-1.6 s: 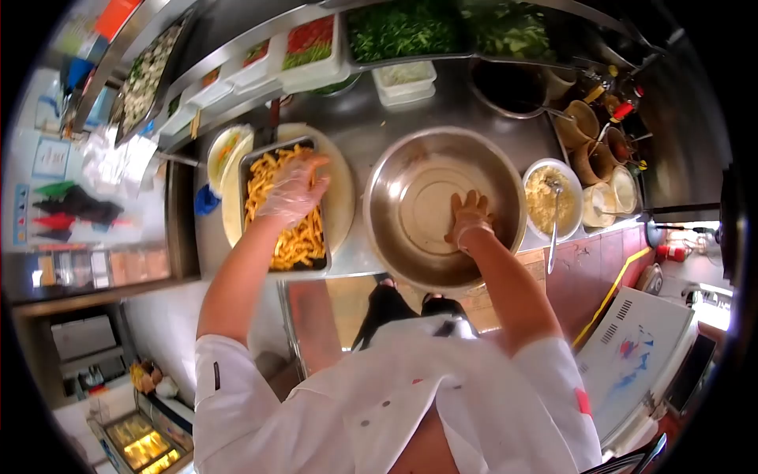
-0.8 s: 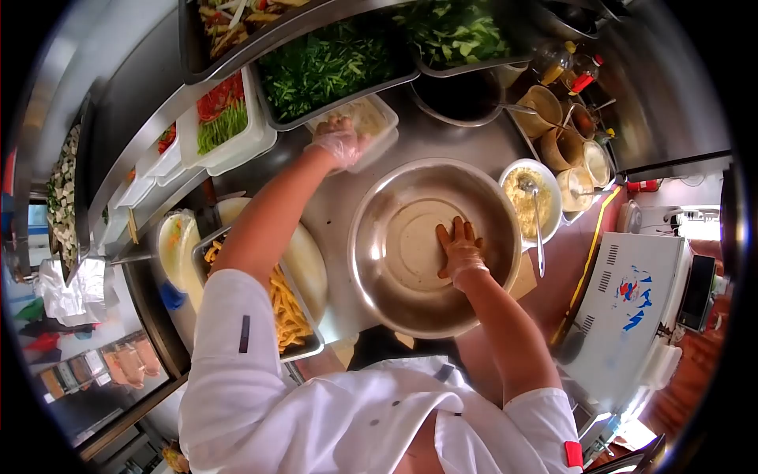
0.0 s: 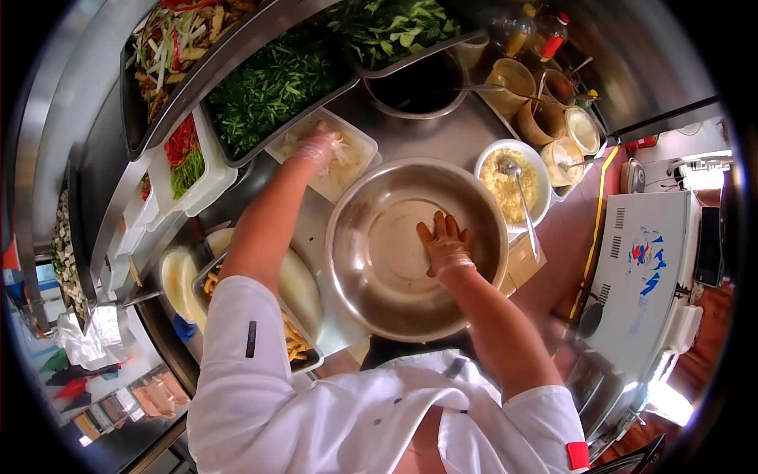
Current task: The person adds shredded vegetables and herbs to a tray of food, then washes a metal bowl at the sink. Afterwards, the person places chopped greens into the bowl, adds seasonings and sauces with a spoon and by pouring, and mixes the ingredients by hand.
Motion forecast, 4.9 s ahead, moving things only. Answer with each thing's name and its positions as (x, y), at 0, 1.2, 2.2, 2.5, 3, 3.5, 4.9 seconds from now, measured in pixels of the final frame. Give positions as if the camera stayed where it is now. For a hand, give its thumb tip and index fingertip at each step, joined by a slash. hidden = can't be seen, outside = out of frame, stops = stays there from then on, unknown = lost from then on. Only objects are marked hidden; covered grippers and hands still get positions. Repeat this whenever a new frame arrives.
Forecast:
handful of white shredded vegetables: (333, 145) (296, 156) (231, 353) (238, 353) (233, 342) (232, 338) (234, 347)
left hand: (330, 155)/(337, 134) (287, 154)/(293, 153) (234, 341)/(230, 332) (244, 344)/(236, 331) (228, 324)/(231, 310) (218, 320)/(215, 301) (250, 367)/(241, 359)

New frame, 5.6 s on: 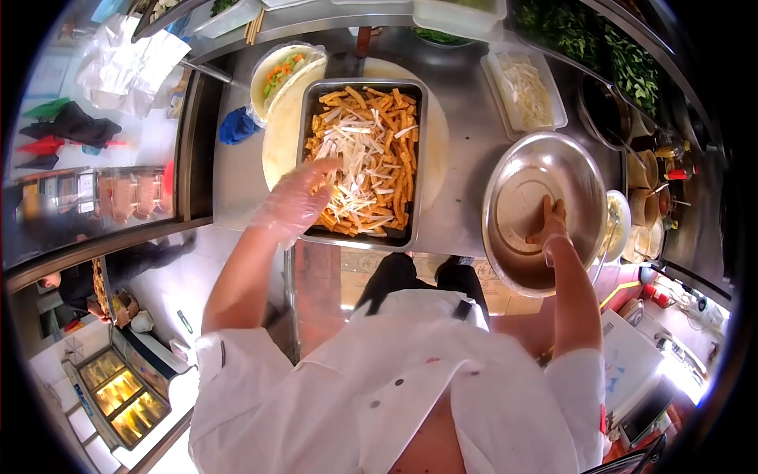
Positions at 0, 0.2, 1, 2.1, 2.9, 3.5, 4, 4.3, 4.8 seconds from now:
small round metal bowl of green herbs: (444, 34) (444, 34) (444, 34) (444, 34) (452, 42) (467, 74) (461, 72) stops
handful of green herbs: hidden hidden hidden hidden hidden hidden (455, 51) (440, 56) (347, 112)
left hand: (326, 190)/(340, 165) (336, 183)/(347, 157) (406, 136)/(398, 128) (400, 139)/(387, 136) (462, 52)/(439, 43) (463, 93)/(466, 61) (461, 47)/(447, 42) (435, 43)/(442, 47) (331, 96)/(343, 97)

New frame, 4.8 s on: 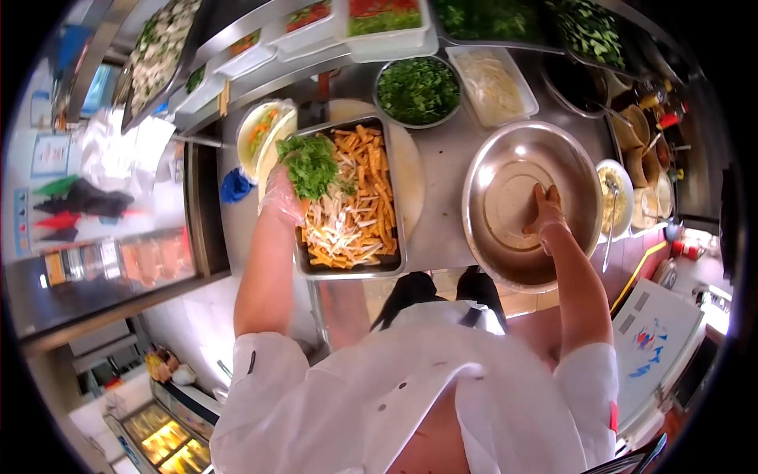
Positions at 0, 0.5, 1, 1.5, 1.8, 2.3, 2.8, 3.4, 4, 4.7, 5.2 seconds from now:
handful of green herbs: (309, 164) (336, 191) (343, 188) (346, 194) (347, 191) (347, 187) (338, 195) (353, 206) stops
left hand: (293, 152)/(307, 149) (302, 197)/(299, 173) (328, 235)/(325, 216) (322, 199)/(311, 177) (331, 240)/(324, 209) (327, 232)/(317, 211) (297, 224)/(289, 192) (279, 181)/(282, 168) (431, 107)/(428, 84) (423, 89)/(412, 68) (436, 83)/(425, 68)
right hand: (527, 231)/(540, 188) (367, 173)/(362, 168) (337, 201)/(343, 193) (348, 219)/(345, 187) (341, 196)/(345, 170) (341, 207)/(338, 194) (340, 210)/(334, 198) (514, 196)/(518, 188) (517, 237)/(538, 196) stops

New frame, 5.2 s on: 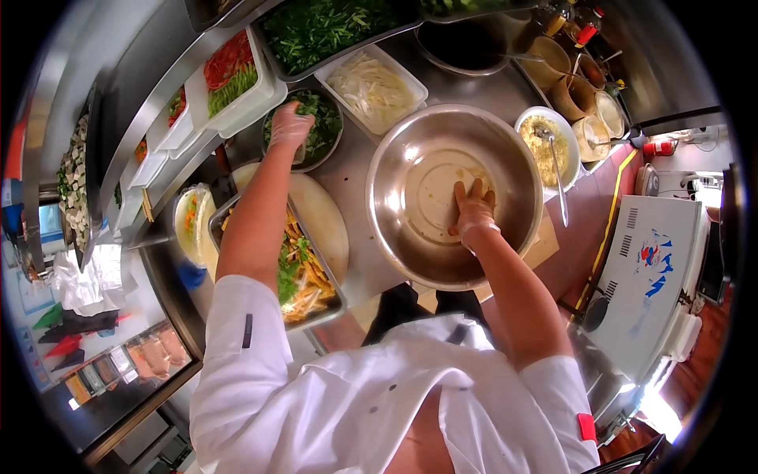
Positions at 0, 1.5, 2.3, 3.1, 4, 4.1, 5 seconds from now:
handful of green herbs: (296, 115) (235, 271) (243, 265) (245, 259) (237, 270) stops
left hand: (312, 117)/(300, 105) (265, 301)/(241, 279) (248, 302)/(222, 280) (218, 243)/(218, 225) (263, 312)/(244, 294) (253, 300)/(239, 283) (238, 305)/(231, 296)
right hand: (458, 232)/(460, 183) (279, 271)/(284, 253) (256, 222)/(262, 207) (254, 260)/(249, 242) (256, 263)/(247, 248) (257, 268)/(249, 255) (271, 288)/(263, 277)

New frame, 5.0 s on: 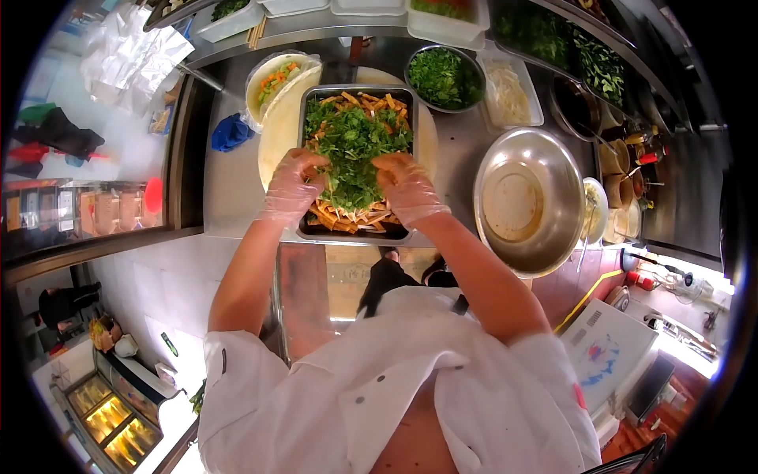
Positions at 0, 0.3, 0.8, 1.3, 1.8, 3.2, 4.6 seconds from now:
rectangular metal tray of orange food strips: (358, 161) (358, 161) (358, 161) (358, 161) (358, 161) (358, 161) outside
handful of green herbs: (354, 166) (354, 166) (354, 166) (354, 166) (354, 166) (354, 166) outside
handful of green herbs: (355, 140) (355, 140) (355, 140) (355, 140) (355, 140) (355, 140) outside
left hand: (323, 175)/(323, 161) (292, 151)/(292, 132) (275, 153)/(301, 130) (274, 173)/(294, 140) (269, 190)/(289, 153) (281, 216)/(283, 219) (326, 77)/(327, 82)
right hand: (382, 175)/(376, 162) (411, 172)/(409, 158) (416, 190)/(416, 176) (368, 206)/(351, 182) (341, 201)/(322, 176) (389, 164)/(392, 156) (535, 221)/(530, 211)

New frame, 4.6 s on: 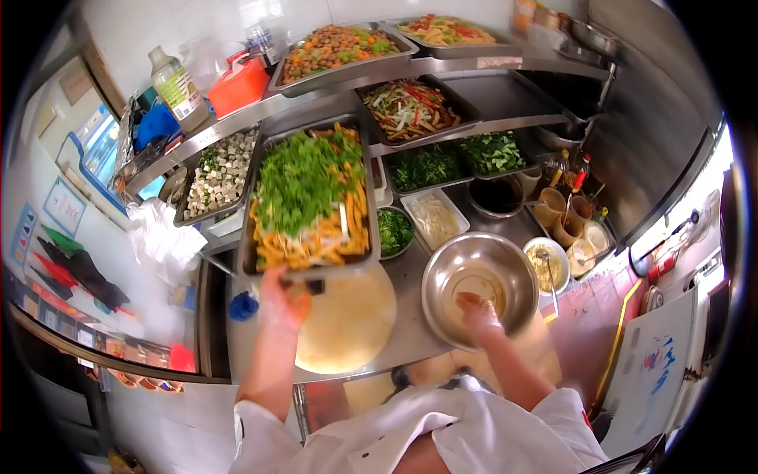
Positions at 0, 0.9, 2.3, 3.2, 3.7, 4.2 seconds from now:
rectangular metal tray of orange food strips: (310, 197) (343, 136) stops
large steel mixing bowl: (480, 290) (480, 290) (435, 252) (463, 289) stops
handful of green herbs: (297, 190) (315, 118) stops
handful of green herbs: (301, 169) (320, 111) stops
left hand: (282, 263)/(285, 264) (397, 275)/(397, 280) (411, 319)/(409, 320) (386, 355)/(386, 355) (406, 454)/(407, 455) (415, 472)/(416, 473)
right hand: (459, 302)/(459, 297) (486, 305)/(483, 282) (441, 268)/(432, 242) (477, 322)/(465, 294) (486, 271)/(480, 266) (511, 270)/(501, 277)

